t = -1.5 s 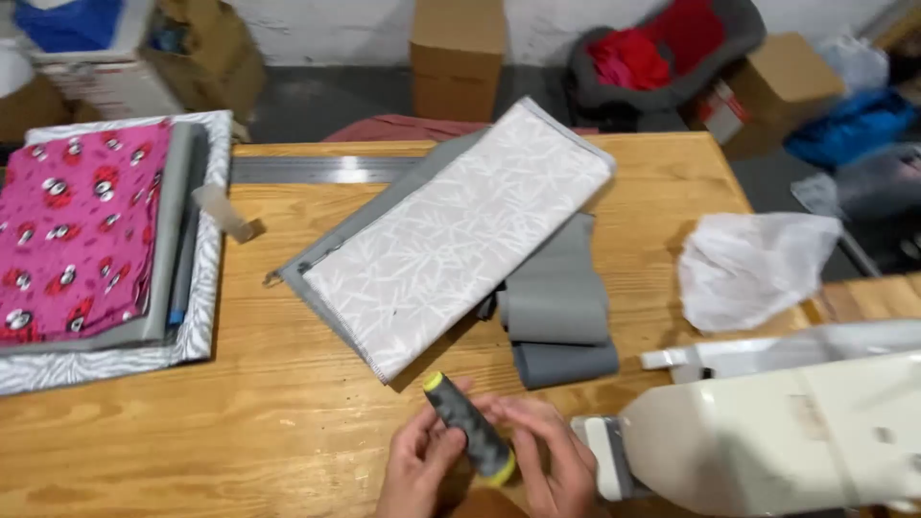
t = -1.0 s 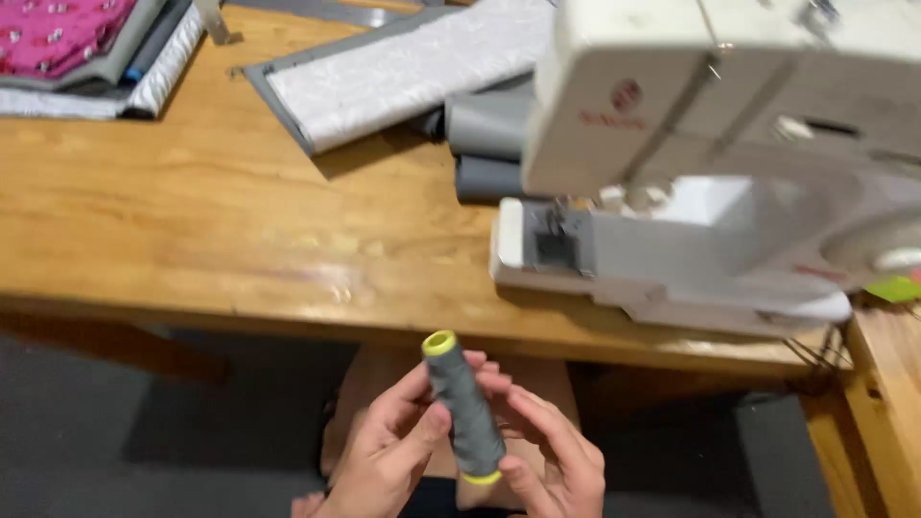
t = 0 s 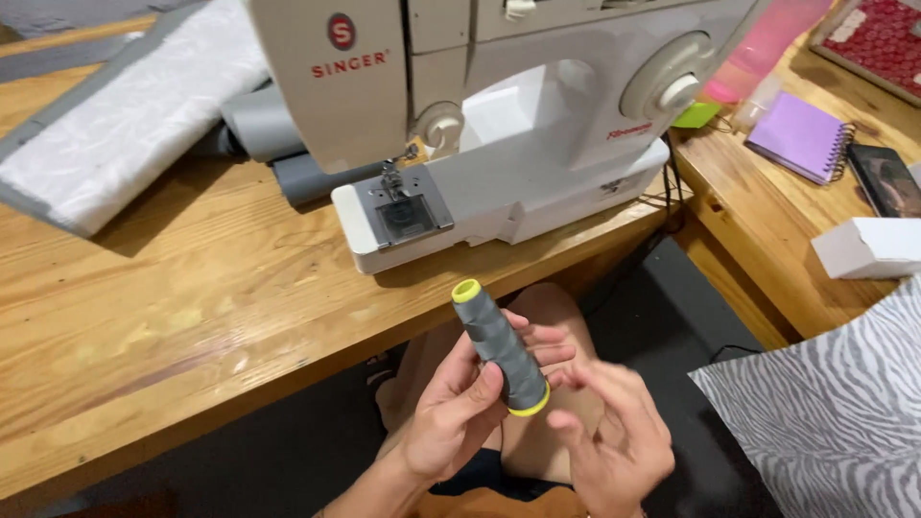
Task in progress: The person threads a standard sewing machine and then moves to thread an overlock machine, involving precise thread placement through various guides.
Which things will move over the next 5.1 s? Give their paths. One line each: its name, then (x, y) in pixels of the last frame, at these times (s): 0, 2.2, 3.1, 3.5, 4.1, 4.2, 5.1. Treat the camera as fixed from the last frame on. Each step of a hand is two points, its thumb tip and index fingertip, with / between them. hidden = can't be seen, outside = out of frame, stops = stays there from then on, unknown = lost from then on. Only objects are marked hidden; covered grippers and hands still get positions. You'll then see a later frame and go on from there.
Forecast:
gray thread cone with yellow core: (501, 350) (453, 244) stops
left hand: (496, 370)/(527, 327) outside outside outside outside outside outside

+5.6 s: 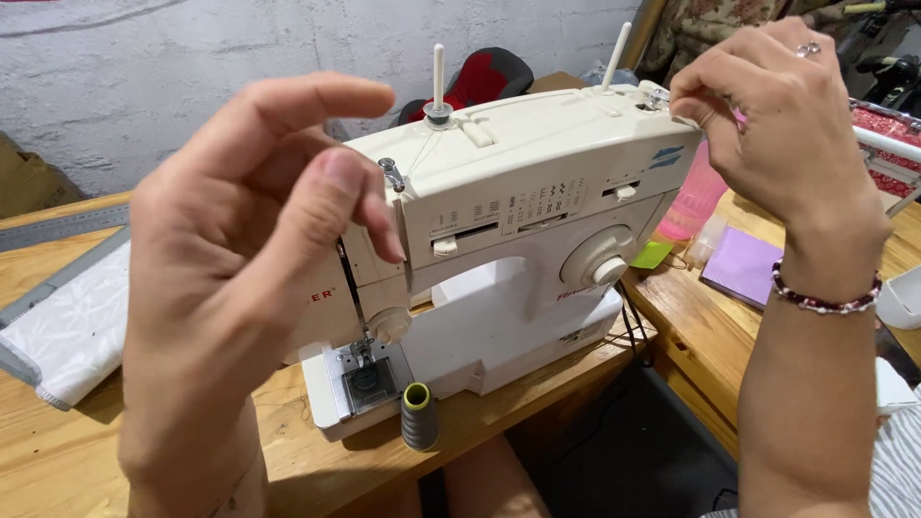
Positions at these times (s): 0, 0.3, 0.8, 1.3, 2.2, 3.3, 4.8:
left hand: (358, 159)/(388, 103) (320, 147)/(375, 98) (354, 176)/(403, 136) (362, 203)/(411, 164) (310, 172)/(351, 154) (305, 167)/(349, 145) (354, 212)/(396, 219)
right hand: (687, 95)/(681, 101) (684, 100)/(686, 116) (620, 126)/(645, 63) (681, 132)/(676, 123) (735, 142)/(720, 131) (719, 118)/(700, 110) (713, 115)/(699, 104)

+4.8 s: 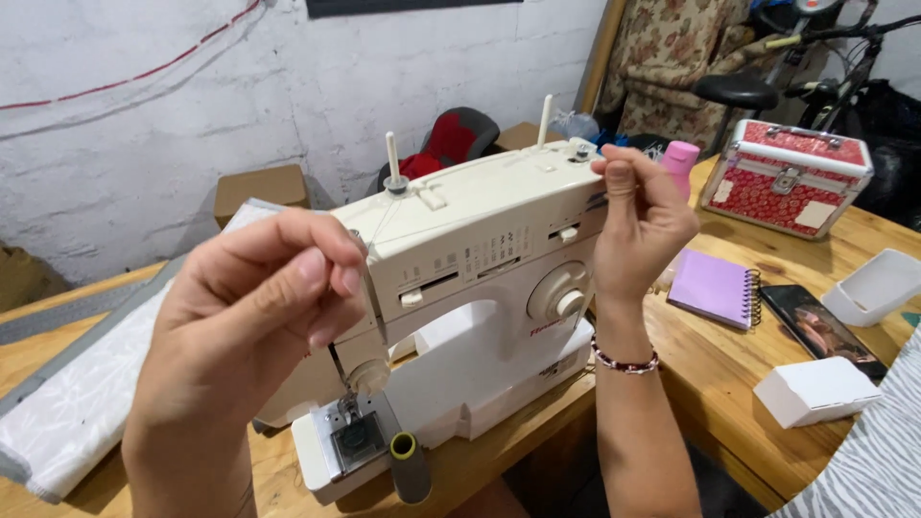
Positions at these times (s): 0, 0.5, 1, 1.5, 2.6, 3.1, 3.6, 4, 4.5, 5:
left hand: (321, 264)/(354, 266) (331, 275)/(358, 294) (340, 276)/(364, 290) (349, 284)/(365, 294) (297, 277)/(396, 234) (300, 282)/(400, 241) (296, 286)/(396, 240) (294, 287)/(396, 237) (296, 286)/(398, 239) (303, 285)/(399, 239)

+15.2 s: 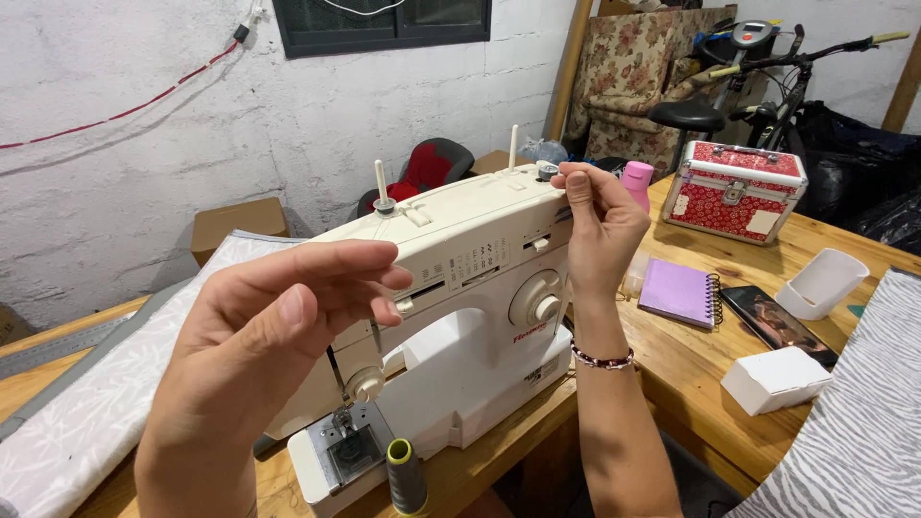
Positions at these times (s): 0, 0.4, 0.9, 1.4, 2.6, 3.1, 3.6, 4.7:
left hand: (302, 301)/(383, 251) (304, 300)/(384, 249) (305, 302)/(384, 252) (306, 304)/(385, 254) (331, 339)/(391, 299) (430, 391)/(441, 365) (390, 516)/(393, 464) outside
right hand: (575, 168)/(562, 166) (576, 168)/(564, 164) (576, 168)/(564, 164) (575, 170)/(564, 166) (596, 294)/(597, 280) (608, 369)/(611, 363) (534, 402)/(534, 399) (405, 499)/(435, 454)

